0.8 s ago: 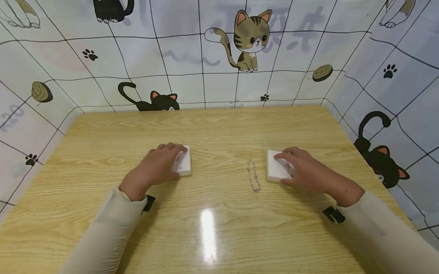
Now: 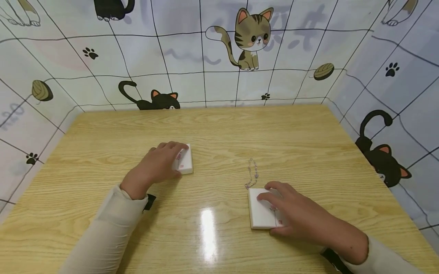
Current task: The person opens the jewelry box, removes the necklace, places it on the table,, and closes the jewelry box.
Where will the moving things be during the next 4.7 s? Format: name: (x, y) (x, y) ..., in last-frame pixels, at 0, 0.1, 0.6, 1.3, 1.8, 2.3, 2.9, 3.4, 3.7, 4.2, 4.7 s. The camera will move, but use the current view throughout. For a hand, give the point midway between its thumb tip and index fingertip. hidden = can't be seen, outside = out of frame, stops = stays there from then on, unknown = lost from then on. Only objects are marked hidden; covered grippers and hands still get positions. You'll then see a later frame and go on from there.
white box lid with pink flower print: (266, 206) (262, 208) (240, 209) (225, 200) (225, 198) (222, 192) (218, 192) stops
white jewelry box base: (266, 210) (262, 212) (240, 213) (225, 204) (225, 202) (223, 197) stops
left hand: (186, 162) (187, 161) (188, 161) (220, 196) (222, 203) (218, 198) stops
right hand: (267, 216) (262, 218) (240, 217) (228, 205) (230, 202) (229, 194) (227, 191) (227, 190) stops

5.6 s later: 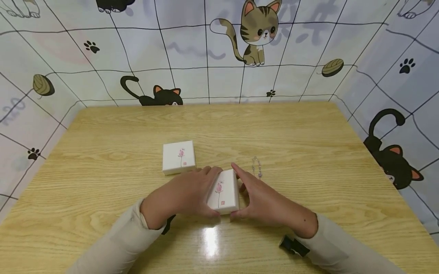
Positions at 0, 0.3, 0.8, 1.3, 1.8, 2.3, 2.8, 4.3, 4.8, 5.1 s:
white box lid with pink flower print: (219, 190) (217, 190) (197, 173) (180, 156) (180, 153) stops
black foam insert: hidden (237, 194) (226, 201) (227, 201) (227, 201) (227, 201) (227, 201) (225, 198) stops
left hand: (223, 194) (222, 195) (201, 178) (184, 159) (184, 156) (184, 154) (197, 150) (226, 198) stops
right hand: (234, 189) (234, 192) (236, 199) (237, 201) (237, 201) stops

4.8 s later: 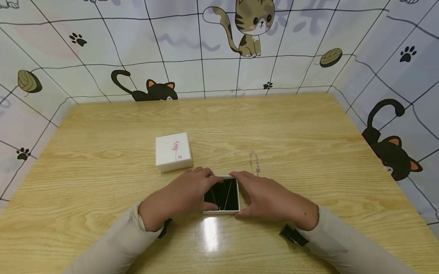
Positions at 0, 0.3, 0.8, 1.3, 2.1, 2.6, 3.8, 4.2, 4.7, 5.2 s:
black foam insert: (222, 194) (222, 194) (222, 195) (222, 194) (223, 195) (222, 194) (222, 175) (220, 177) (223, 179) (229, 171)
thin silver necklace: (223, 200) (223, 200) (223, 200) (225, 200) (226, 199) (226, 199) (226, 183) (225, 184) (226, 187) (227, 180)
left hand: (222, 196) (222, 196) (221, 197) (222, 199) (223, 195) (224, 187) (221, 173) (219, 171) (221, 170) (217, 166)
right hand: (235, 193) (235, 194) (235, 194) (235, 195) (235, 194) (235, 194) (236, 179) (232, 182) (234, 181) (238, 174)

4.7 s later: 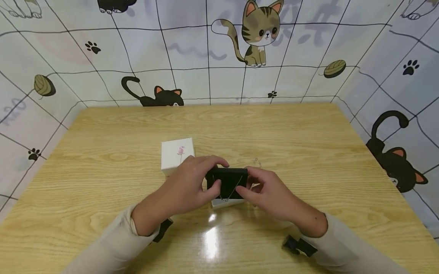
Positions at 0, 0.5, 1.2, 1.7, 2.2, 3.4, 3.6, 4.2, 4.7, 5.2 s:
black foam insert: (228, 183) (234, 176) (235, 172) (237, 177) (236, 177) (236, 181) (237, 181) (233, 186) stops
thin silver necklace: (230, 192) (231, 185) (233, 182) (235, 186) (233, 179) (237, 181) stops
left hand: (226, 175) (222, 171) (224, 172) (229, 177) (231, 178) (232, 184) (233, 184) (233, 186) stops
right hand: (238, 186) (242, 179) (254, 168) (245, 185) (239, 181) (241, 179) stops

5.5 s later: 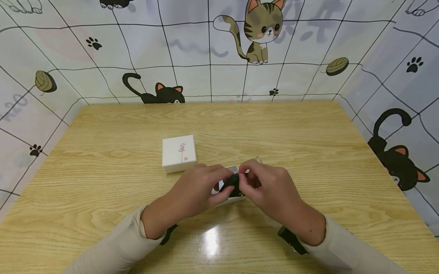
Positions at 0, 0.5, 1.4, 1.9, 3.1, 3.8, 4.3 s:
black foam insert: (235, 185) (235, 185) (235, 184) (234, 183) (233, 169) (233, 163) (232, 164)
thin silver necklace: (241, 180) (242, 180) (243, 180) (244, 179) (242, 169) (238, 163) (235, 164)
left hand: (235, 185) (235, 185) (235, 184) (234, 181) (225, 169) (221, 163) (222, 166)
right hand: (246, 176) (248, 174) (249, 173) (250, 173) (253, 165) (256, 163) (250, 161)

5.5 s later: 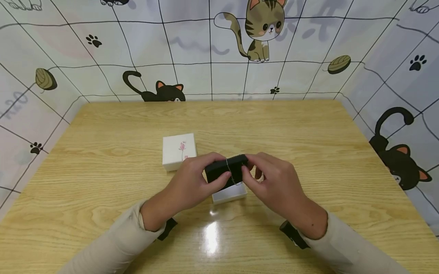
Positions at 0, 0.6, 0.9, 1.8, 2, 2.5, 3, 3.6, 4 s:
thin silver necklace: (230, 172) (231, 175) (231, 175) (234, 179) (235, 179) (236, 178) stops

